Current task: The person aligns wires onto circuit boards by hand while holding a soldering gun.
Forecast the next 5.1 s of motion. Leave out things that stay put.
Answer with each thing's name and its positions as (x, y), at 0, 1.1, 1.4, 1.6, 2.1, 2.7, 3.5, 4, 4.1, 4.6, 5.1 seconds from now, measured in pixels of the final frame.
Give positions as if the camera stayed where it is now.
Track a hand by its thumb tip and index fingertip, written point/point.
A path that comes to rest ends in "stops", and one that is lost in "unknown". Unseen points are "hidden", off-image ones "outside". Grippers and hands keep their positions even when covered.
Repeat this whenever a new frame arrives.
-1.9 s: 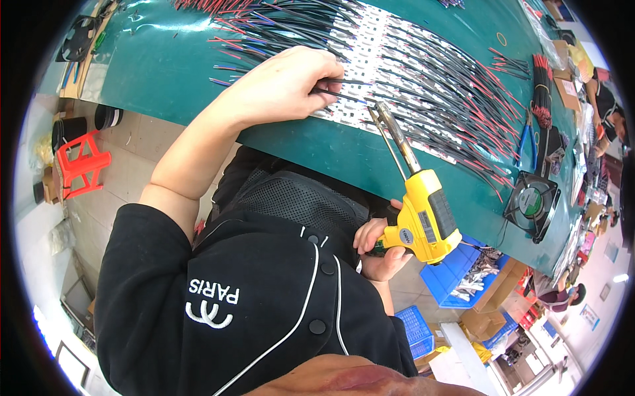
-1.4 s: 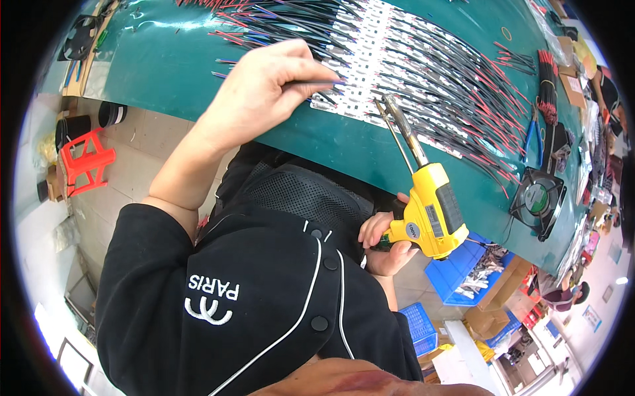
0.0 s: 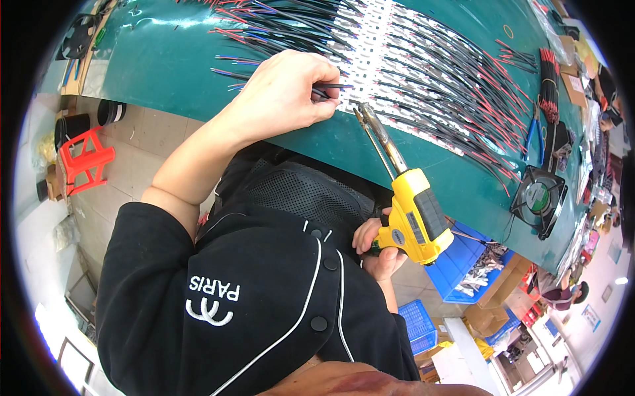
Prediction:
yellow soldering gun: (413, 203) (408, 204) (418, 210) (415, 210) (403, 202) (416, 212) (405, 208) (404, 203) stops
few black wires with blue tips: (319, 87) (334, 87) (340, 85) (341, 85) (342, 86) (344, 89) (326, 85) (331, 85) stops
right hand: (392, 256)/(385, 206) (385, 254)/(387, 199) (392, 260)/(395, 202) (389, 263)/(393, 205) (377, 253)/(376, 217) (388, 262)/(394, 204) (380, 259)/(382, 206) (378, 256)/(375, 220) (376, 254)/(374, 219) unknown

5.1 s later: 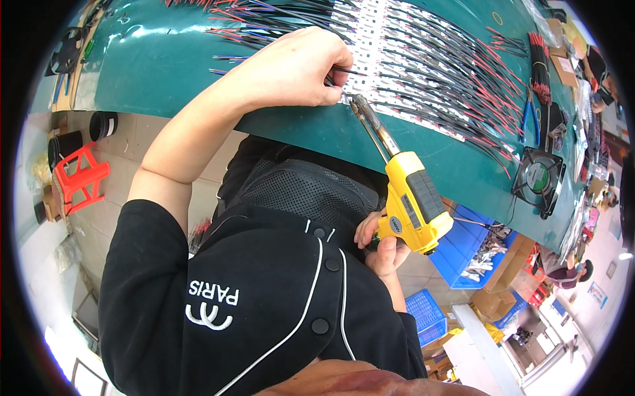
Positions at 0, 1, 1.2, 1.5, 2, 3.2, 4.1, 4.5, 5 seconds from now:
yellow soldering gun: (409, 188) (411, 189) (409, 188) (414, 187) (421, 192) (422, 202) (409, 198) (419, 201) (428, 200)
few black wires with blue tips: (333, 74) (334, 76) (334, 76) (334, 77) (331, 77) (316, 90) (320, 99) (323, 94) (311, 81)
right hand: (388, 242)/(380, 210) (389, 242)/(381, 210) (389, 241)/(380, 210) (394, 242)/(387, 199) (402, 245)/(395, 192) (403, 255)/(392, 217) (391, 249)/(380, 216) (400, 253)/(395, 198) (411, 251)/(400, 198)

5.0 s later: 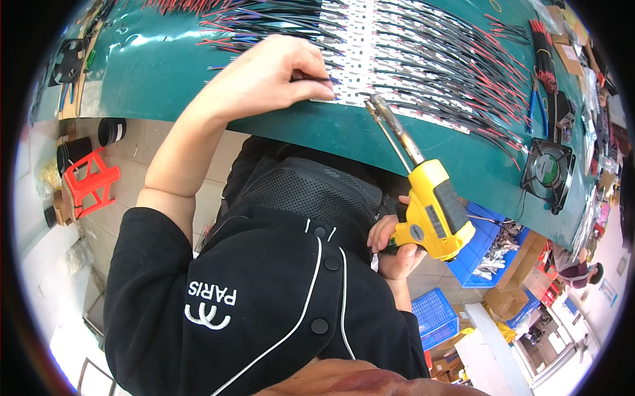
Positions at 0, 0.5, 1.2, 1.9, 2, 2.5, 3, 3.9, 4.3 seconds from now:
yellow soldering gun: (431, 195) (515, 158) (497, 51) (534, 134) (527, 134) (493, 132) (535, 184) (529, 203) (530, 208)
white circuit board panel with wires: (374, 51) (374, 51) (375, 47) (381, 53) (381, 53) (385, 55) (389, 56) (398, 60) (398, 60)
few black wires with blue tips: (303, 77) (274, 90) (274, 90) hidden hidden hidden hidden hidden hidden
left hand: (320, 86)/(326, 76) outside outside (394, 26)/outside (394, 26)/outside (402, 33)/(404, 11) (397, 59)/(436, 25) outside (409, 58)/(427, 49)
right hand: (411, 249)/(402, 194) (504, 211)/(476, 149) (504, 92)/(468, 55) (522, 164)/(506, 118) (515, 166)/(501, 122) (474, 163)/(462, 124) (508, 203)/(511, 159) (505, 222)/(507, 180) (506, 226)/(507, 187)

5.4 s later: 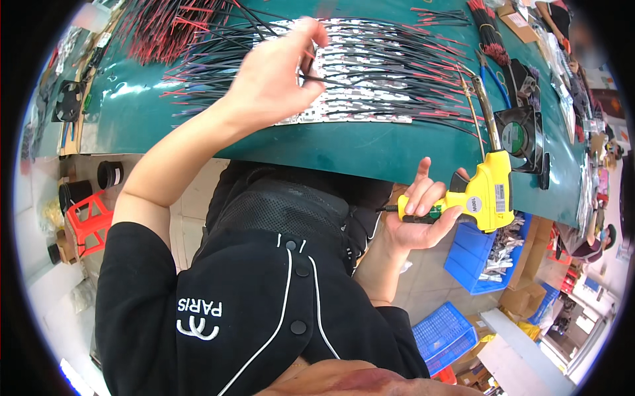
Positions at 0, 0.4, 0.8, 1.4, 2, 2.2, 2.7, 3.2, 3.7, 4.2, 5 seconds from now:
yellow soldering gun: (489, 185) (486, 171) (482, 161) (482, 91) (409, 39) (402, 44) (393, 50) (385, 51) (393, 51) (389, 54) (384, 53)
few black wires with red tips: (278, 40) (227, 68) hidden hidden hidden hidden hidden hidden hidden hidden hidden
left hand: (312, 77)/(324, 43) (222, 73)/(188, 55) (188, 52)/(189, 16) (291, 36)/(287, 23) (303, 30)/(301, 26) (300, 26)/(298, 23) (300, 27)/(299, 24) (302, 28)/(300, 25) (303, 28)/(302, 24) (300, 24)/(301, 21) (297, 25)/(303, 21)
right hand: (464, 209)/(461, 171) (462, 197)/(458, 157) (460, 188)/(454, 150) (461, 127)/(449, 87) (403, 70)/(389, 54) (398, 75)/(383, 63) (390, 84)/(379, 79) (377, 83)/(371, 84) (383, 83)/(377, 76) (382, 89)/(376, 86) (378, 88)/(373, 84)

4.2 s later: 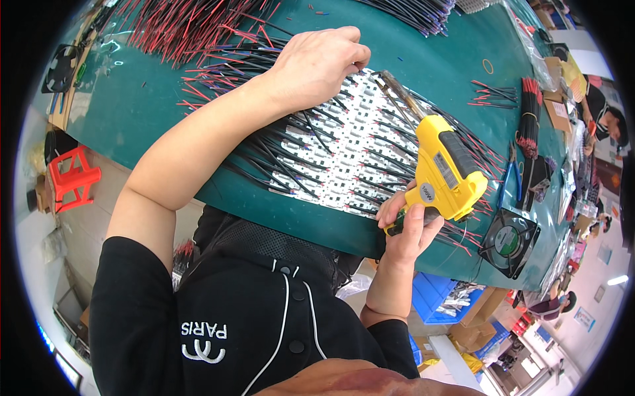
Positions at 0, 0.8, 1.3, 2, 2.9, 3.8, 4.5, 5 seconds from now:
yellow soldering gun: (440, 158) (435, 154) (491, 192) (505, 218) (501, 205) (502, 206) (506, 209) (508, 208)
bundle of black wires with purple tips: hidden hidden hidden outside outside (418, 13) (412, 15) (396, 53)
left hand: (353, 66)/(355, 61) (349, 67)/(357, 64) (337, 57)/(338, 53) outside outside (458, 7)/outside (451, 5)/(449, 11) (401, 58)/(413, 47)
right hand: (419, 204)/(411, 182) (415, 199)/(409, 178) (465, 224)/(458, 177) (478, 242)/(480, 200) (470, 228)/(476, 191) (471, 225)/(477, 192) (472, 224)/(482, 193) (478, 220)/(486, 192)

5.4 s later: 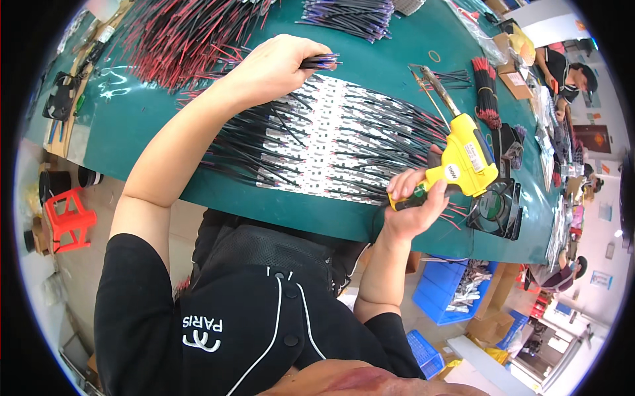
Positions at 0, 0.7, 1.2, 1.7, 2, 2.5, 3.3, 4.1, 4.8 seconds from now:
yellow soldering gun: (463, 150) (417, 167) (403, 153) (391, 144) (388, 142) (384, 144) (381, 146) (388, 155) (390, 153)
bundle of black wires with purple tips: (310, 62) (300, 67) (310, 74) (313, 72) (314, 72) (317, 73) (320, 76) stops
left hand: (310, 66)/(326, 55) (310, 71)/(309, 59) (312, 82)/(315, 73) unknown
right hand: (444, 180)/(438, 148) (405, 202)/(392, 171) (393, 189)/(382, 162) (381, 183)/(365, 169) (378, 182)/(364, 169) (366, 184)/(362, 171) (365, 186)/(360, 172) (370, 195)/(364, 177) unknown

